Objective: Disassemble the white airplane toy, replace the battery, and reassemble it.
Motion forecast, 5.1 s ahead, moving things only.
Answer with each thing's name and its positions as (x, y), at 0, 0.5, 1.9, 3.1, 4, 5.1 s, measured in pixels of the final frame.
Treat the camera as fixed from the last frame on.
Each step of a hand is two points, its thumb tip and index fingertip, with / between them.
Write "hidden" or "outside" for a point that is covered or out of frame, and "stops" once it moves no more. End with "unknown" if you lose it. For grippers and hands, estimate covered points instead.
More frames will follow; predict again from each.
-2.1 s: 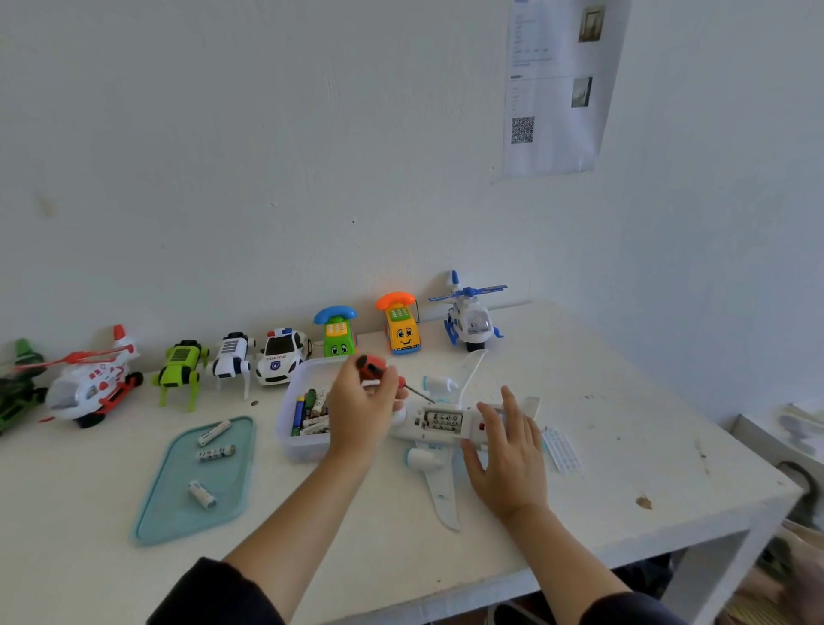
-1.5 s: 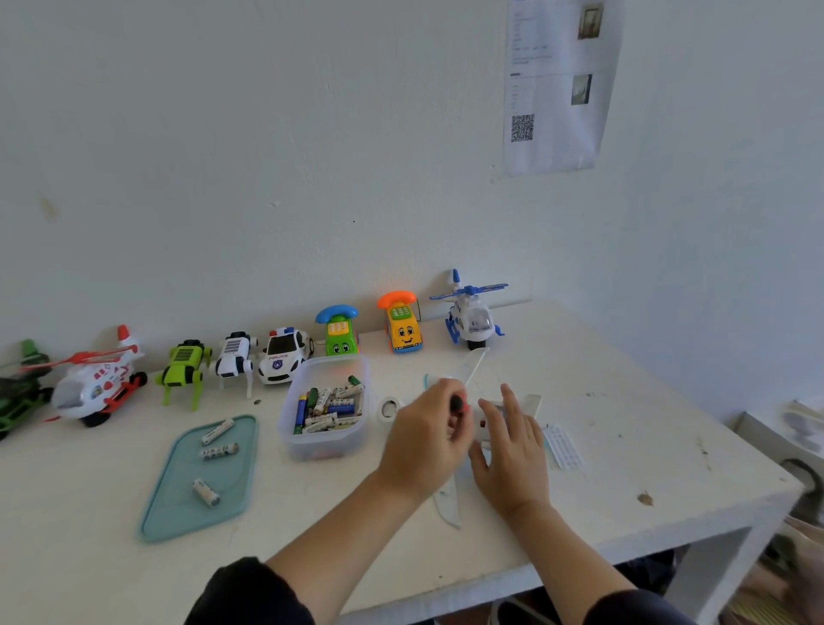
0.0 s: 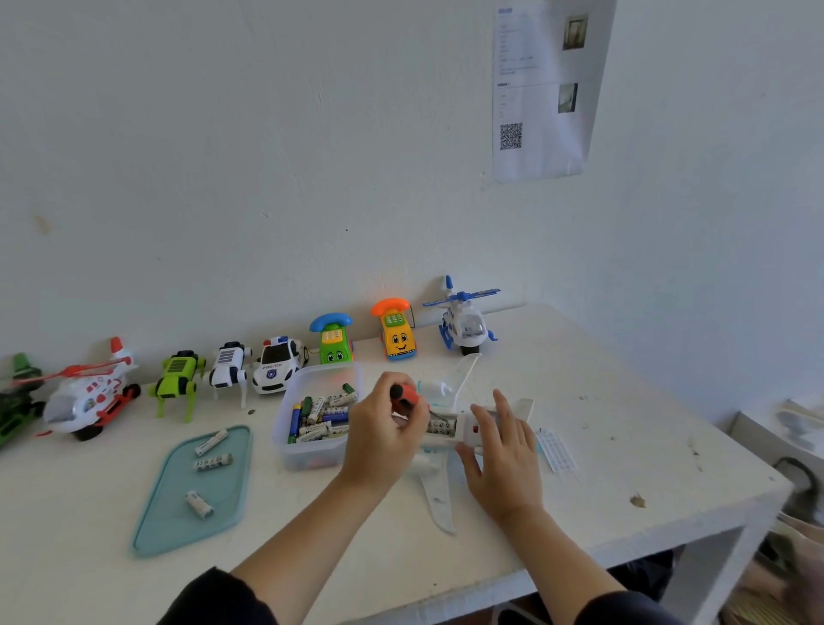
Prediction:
red-handled screwdriver: (409, 401) (430, 405) (384, 383) (362, 419) (366, 405) (398, 413)
left hand: (422, 394)/(418, 395) (420, 403)/(428, 404) (396, 352)/(388, 365) (343, 402)/(354, 412) (346, 385)/(357, 399) (402, 402)/(399, 396)

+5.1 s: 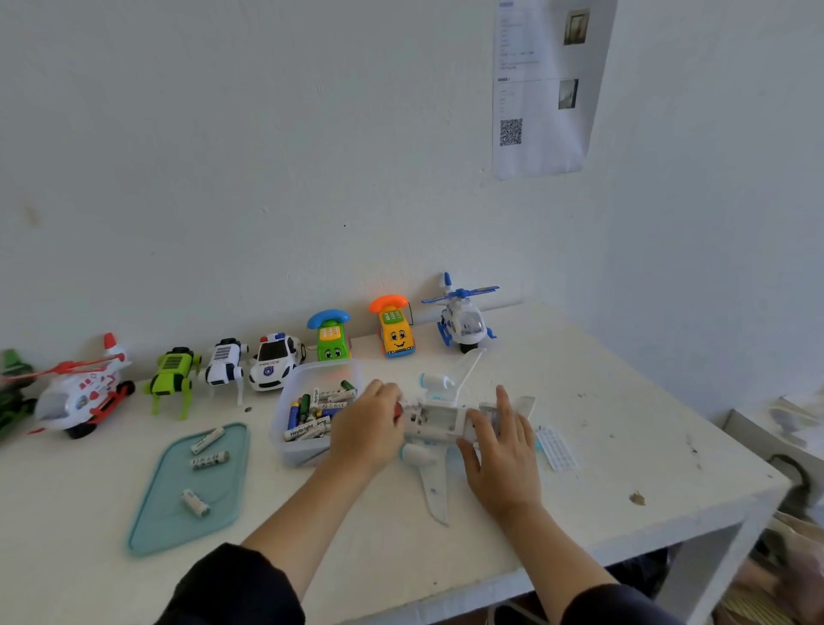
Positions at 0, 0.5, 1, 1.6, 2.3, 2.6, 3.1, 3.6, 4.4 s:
red-handled screwdriver: (398, 410) (259, 436) (263, 474) stops
white AA battery: (196, 503) (192, 506) (189, 508) (241, 396) (433, 416) (435, 417) stops
white AA battery: (210, 460) (210, 460) (210, 460) (210, 460) (210, 460) (210, 460) (210, 460) (207, 423) (439, 416)
left hand: (401, 398)/(398, 393) (245, 410)/(236, 399) (198, 473)/(183, 474) (257, 404)/(244, 388) (425, 406)/(427, 412) (439, 414)/(436, 430) (257, 381)/(265, 368) (204, 420)/(201, 419) (427, 401)/(425, 406)

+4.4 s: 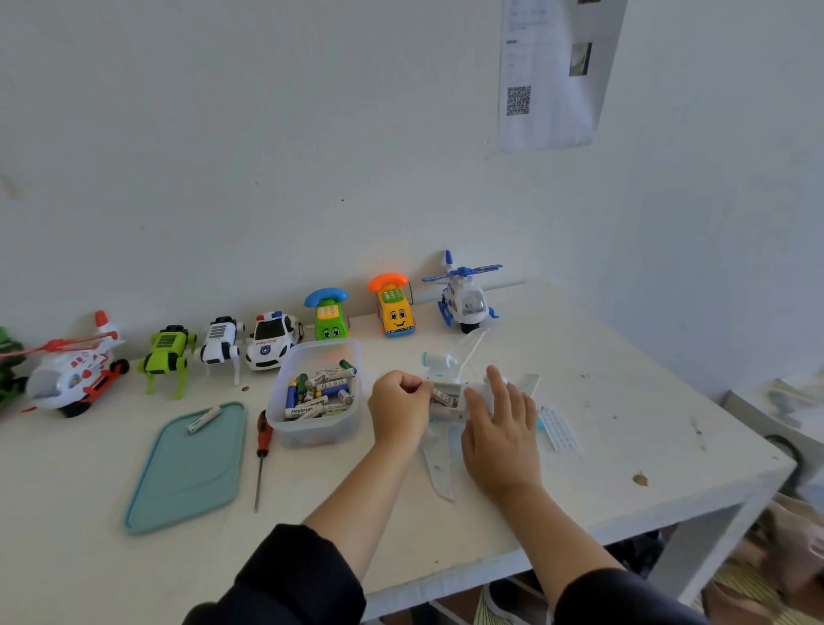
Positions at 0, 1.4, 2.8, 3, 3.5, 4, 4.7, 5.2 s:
white toy airplane: (456, 402) (456, 402) (456, 402) (456, 402) (463, 398) (474, 400) (458, 398) (455, 397)
white battery cover: (558, 429) (558, 429) (558, 429) (558, 429) (557, 419) (506, 355) (439, 384) (440, 387)
white AA battery: (203, 419) (218, 419) (439, 389) (443, 385) (443, 385) hidden hidden hidden
left hand: (428, 382)/(426, 387) (201, 424)/(203, 419) (443, 402)/(457, 394) (450, 404)/(458, 381) (438, 408)/(441, 384) (491, 352)/(482, 339) (417, 365)/(421, 365) (416, 370)/(422, 375)
right hand: (481, 420)/(475, 392) (476, 418)/(474, 391) (483, 419)/(479, 389) (485, 429)/(477, 384) (564, 424)/(564, 433) (541, 346)/(523, 351) (470, 406)/(466, 373) (464, 403)/(469, 380)

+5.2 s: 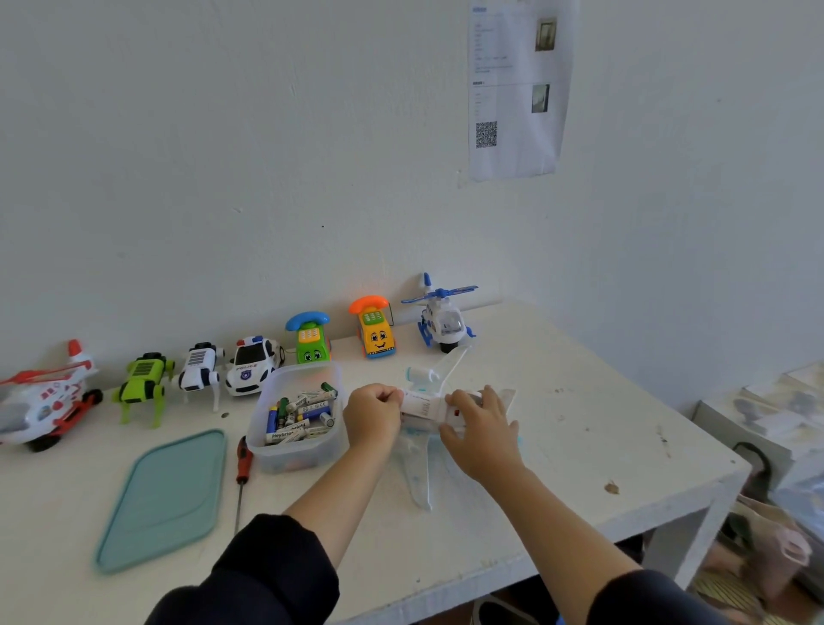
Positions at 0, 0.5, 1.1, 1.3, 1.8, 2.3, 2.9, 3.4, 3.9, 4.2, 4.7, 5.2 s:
red-handled screwdriver: (242, 478) (242, 478) (242, 478) (242, 478) (242, 478) (242, 478) (212, 427) (353, 386) (362, 385) (362, 386) (361, 385) (372, 381)
left hand: (395, 389)/(402, 394) (401, 393)/(396, 400) (402, 398)/(395, 389) (406, 398)/(391, 381) (406, 406)/(398, 397) (302, 357)/(308, 340) (213, 425)/(203, 425) (336, 372)/(322, 368) (342, 372)/(328, 367) (343, 372)/(328, 366) (344, 373)/(324, 365) (362, 374)/(340, 354)
right hand: (443, 420)/(447, 398) (443, 420)/(443, 392) (442, 421)/(443, 393) (444, 421)/(444, 395) (447, 435)/(436, 418) (436, 441)/(431, 418) stops

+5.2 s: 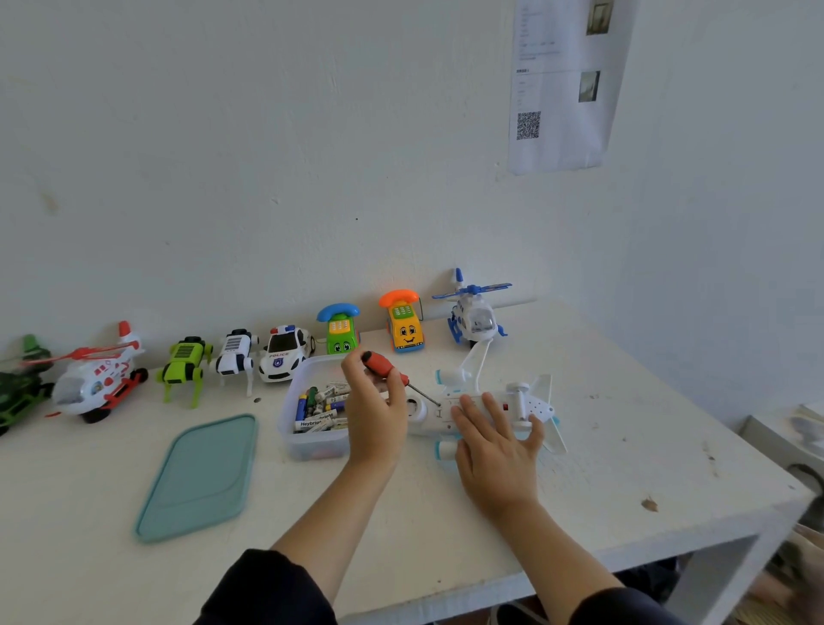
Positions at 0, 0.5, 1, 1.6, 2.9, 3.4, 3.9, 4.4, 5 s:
red-handled screwdriver: (402, 378) (422, 383) (412, 371) (402, 388) (425, 377) (420, 377) (431, 367) (442, 356) (423, 367)
left hand: (391, 369)/(370, 348) (416, 340)/(416, 347) (410, 341)/(401, 338) (394, 365)/(397, 363) (419, 374)/(423, 373) (408, 363)/(394, 376) (417, 376)/(412, 379) (441, 355)/(427, 323) (426, 348)/(400, 345)

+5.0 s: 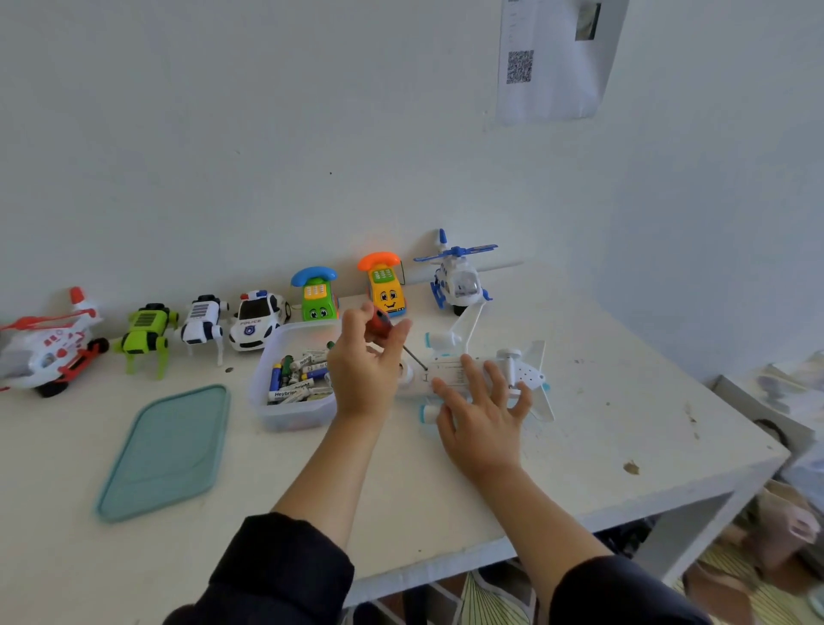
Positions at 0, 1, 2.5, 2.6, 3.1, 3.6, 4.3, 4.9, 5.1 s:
red-handled screwdriver: (393, 336) (387, 343) (409, 337) (409, 335) (376, 349) (371, 363) (358, 370) (230, 414) hidden
left hand: (404, 313)/(377, 311) (380, 316)/(365, 318) (395, 319)/(398, 311) (413, 311)/(399, 315) (376, 336)/(354, 324) (367, 351)/(347, 339) (343, 360)/(322, 351) (236, 411)/(229, 414) (238, 416)/(233, 406)
right hand: (451, 403)/(441, 384) (450, 404)/(442, 384) (451, 403)/(446, 384) (453, 403)/(446, 384) (453, 403)/(445, 384) (455, 404)/(448, 380) (455, 405)/(459, 378) (455, 405)/(458, 384) (430, 429)/(457, 387)

